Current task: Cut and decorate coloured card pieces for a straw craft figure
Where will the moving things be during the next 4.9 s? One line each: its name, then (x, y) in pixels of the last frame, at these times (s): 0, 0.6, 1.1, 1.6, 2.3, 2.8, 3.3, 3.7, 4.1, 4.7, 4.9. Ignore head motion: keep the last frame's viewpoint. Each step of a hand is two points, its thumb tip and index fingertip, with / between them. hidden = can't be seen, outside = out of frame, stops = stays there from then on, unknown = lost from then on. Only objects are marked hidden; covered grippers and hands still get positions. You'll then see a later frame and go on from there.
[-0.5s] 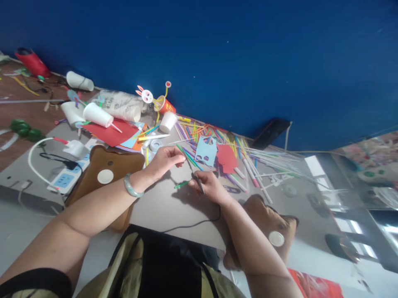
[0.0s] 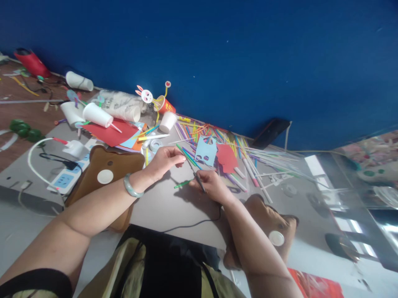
black-handled scissors: (197, 175) (209, 164) (208, 164) (202, 167) (199, 178) (199, 178) (199, 178) (200, 178) (200, 176) (193, 171) (192, 170)
small red card cutout: (186, 159) (190, 165) (193, 169) (191, 165) (187, 162) (187, 162) (187, 163) (187, 163) (188, 163) (187, 156) (187, 158)
left hand: (186, 158)/(183, 161) (192, 163)/(191, 165) (192, 163)/(192, 170) (192, 165)/(190, 167) (187, 163)/(185, 164) (187, 164)/(184, 165) (187, 164)/(184, 165) (187, 164)/(184, 166) (188, 163)/(186, 165) (187, 155)/(185, 156) (189, 157)/(186, 158)
right hand: (187, 182)/(201, 186) (195, 169)/(197, 171) (195, 168)/(197, 174) (194, 173)/(197, 180) (194, 184)/(202, 189) (193, 185)/(203, 190) (193, 185)/(205, 191) (193, 187)/(205, 191) (192, 183)/(205, 188) (187, 177)/(190, 184) (186, 176)/(190, 186)

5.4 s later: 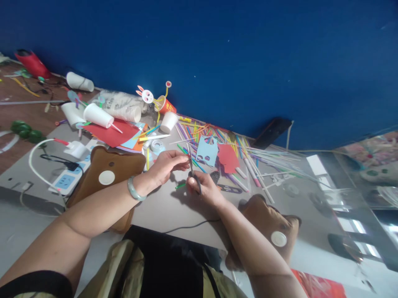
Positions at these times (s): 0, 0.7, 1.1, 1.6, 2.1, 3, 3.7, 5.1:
black-handled scissors: (192, 171) (192, 171) (192, 171) (192, 171) (202, 166) (209, 165) (200, 173) (202, 171)
small red card cutout: (188, 160) (188, 161) (188, 161) (188, 162) (187, 159) (194, 171) (191, 164) (188, 161)
left hand: (189, 157)/(187, 159) (189, 157)/(187, 159) (189, 157)/(187, 159) (189, 157)/(187, 160) (189, 157)/(187, 159) (196, 170)/(194, 171) (192, 163)/(190, 165) (189, 160)/(186, 162)
right hand: (187, 178)/(192, 187) (187, 178)/(192, 187) (188, 179)/(192, 187) (187, 179)/(192, 187) (192, 171)/(196, 180) (195, 169)/(198, 176) (191, 179)/(198, 184) (192, 176)/(203, 183)

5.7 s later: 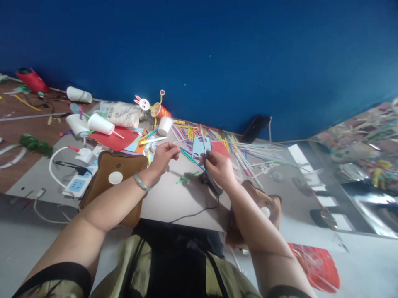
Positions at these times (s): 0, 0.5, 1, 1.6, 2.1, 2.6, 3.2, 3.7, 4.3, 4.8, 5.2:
black-handled scissors: (206, 151) (262, 181) (296, 198) (287, 211) (287, 216) (284, 213) stops
small red card cutout: (179, 149) (186, 155) (173, 168) hidden hidden hidden hidden hidden hidden (174, 152) (179, 157)
light blue card circle: (159, 150) (159, 150) (159, 150) (159, 150) (159, 150) (159, 150) (159, 150) (159, 150) (165, 151) (179, 160) (179, 164)
left hand: (180, 149)/(178, 149) (187, 155)/(184, 156) (175, 169)/(170, 166) (150, 232)/(147, 231) (166, 227)/(164, 227) (159, 154)/(160, 155) (156, 149)/(157, 149) (154, 143)/(154, 144) (157, 140)/(154, 140) (175, 153)/(174, 153) (180, 158)/(177, 159)
right hand: (203, 157)/(204, 161) (261, 187)/(264, 193) (291, 202)/(299, 201) (286, 215)/(297, 219) (281, 205)/(294, 210) (197, 187)/(197, 185) (173, 157)/(171, 155) (157, 150)/(162, 146) (171, 152)/(168, 150) (184, 162)/(183, 156) (181, 160)/(182, 160)

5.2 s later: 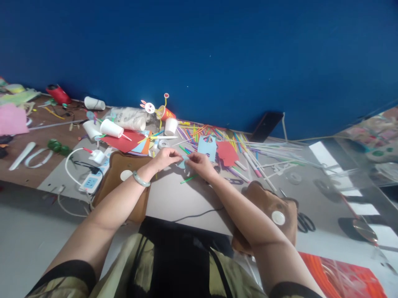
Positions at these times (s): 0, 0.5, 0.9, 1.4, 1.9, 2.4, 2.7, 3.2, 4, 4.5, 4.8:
black hot glue gun: (216, 170) (216, 170) (216, 170) (216, 170) (216, 170) (216, 170) (216, 170) (216, 170) (216, 170) (215, 177) (226, 176)
left hand: (183, 158)/(180, 160) (183, 159)/(180, 160) (183, 159)/(181, 159) (185, 160)/(181, 161) (185, 160)/(181, 161) (185, 158)/(183, 153) (183, 159)/(185, 157) (183, 161)/(185, 161) (178, 166)/(179, 166) (181, 162)/(179, 161) (183, 157)/(180, 156)
right hand: (184, 161)/(185, 160) (184, 158)/(186, 160) (183, 159)/(186, 161) (184, 158)/(186, 162) (183, 158)/(186, 162) (185, 157)/(187, 162) (185, 158)/(188, 163) (186, 158)/(190, 165) (218, 177)/(220, 175) (220, 186)/(222, 176) (223, 186)/(226, 176)

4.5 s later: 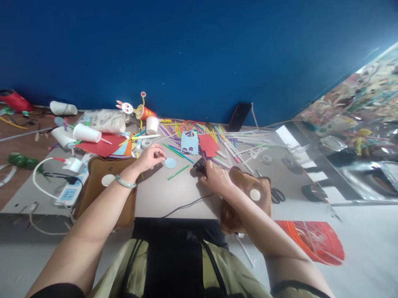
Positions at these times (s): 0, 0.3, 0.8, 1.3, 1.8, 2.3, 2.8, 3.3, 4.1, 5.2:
small red card cutout: (165, 157) (164, 154) (155, 144) (166, 154) (169, 157) (170, 163) (162, 160) (167, 151) (172, 155) (171, 158)
black hot glue gun: (200, 168) (208, 165) (195, 151) (189, 156) (197, 149) (190, 148) (207, 145) (197, 149) (191, 145) (187, 146)
left hand: (165, 159)/(164, 158) (166, 153)/(163, 153) (149, 153)/(146, 153) (166, 156)/(163, 156) (166, 159)/(164, 158) (167, 164)/(165, 161) (162, 161)/(159, 158) (165, 153)/(166, 154) (170, 165)/(173, 165) (170, 157)/(168, 156)
right hand: (204, 176)/(205, 166) (207, 175)/(208, 166) (191, 159)/(193, 171) (186, 164)/(190, 169) (190, 157)/(193, 165) (174, 162)/(178, 160) (191, 153)/(196, 156) (181, 158)/(184, 162) (173, 153)/(178, 158) (170, 155)/(180, 153)

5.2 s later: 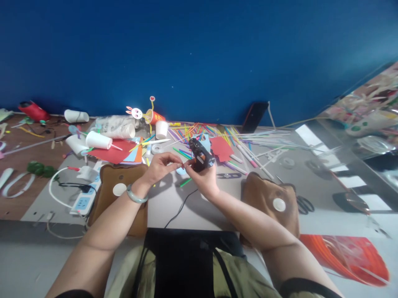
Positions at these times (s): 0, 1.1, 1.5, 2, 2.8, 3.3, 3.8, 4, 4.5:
small red card cutout: (184, 166) (187, 163) (204, 168) (214, 170) (212, 171) stops
black hot glue gun: (201, 154) (208, 152) (228, 159) (239, 163) (236, 164) (234, 164) (233, 164) (232, 164) (226, 164)
tiny red card dot: hidden hidden (158, 168) (158, 168) (158, 168) (158, 168) (157, 167) (159, 167) (171, 166)
left hand: (183, 165)/(180, 164) (172, 153)/(172, 151) (159, 149)/(158, 148) (163, 161)/(163, 161) (152, 163)/(154, 166) (154, 167)/(155, 169) (154, 167)/(154, 169) (155, 167)/(155, 168) (172, 166)/(167, 165)
right hand: (183, 163)/(193, 161) (191, 162)/(196, 165) (209, 166)/(212, 170) (218, 169)/(221, 172) (216, 172)/(218, 175) (215, 171)/(218, 175) (215, 171)/(217, 175) (214, 171)/(220, 177) (211, 172)/(219, 176)

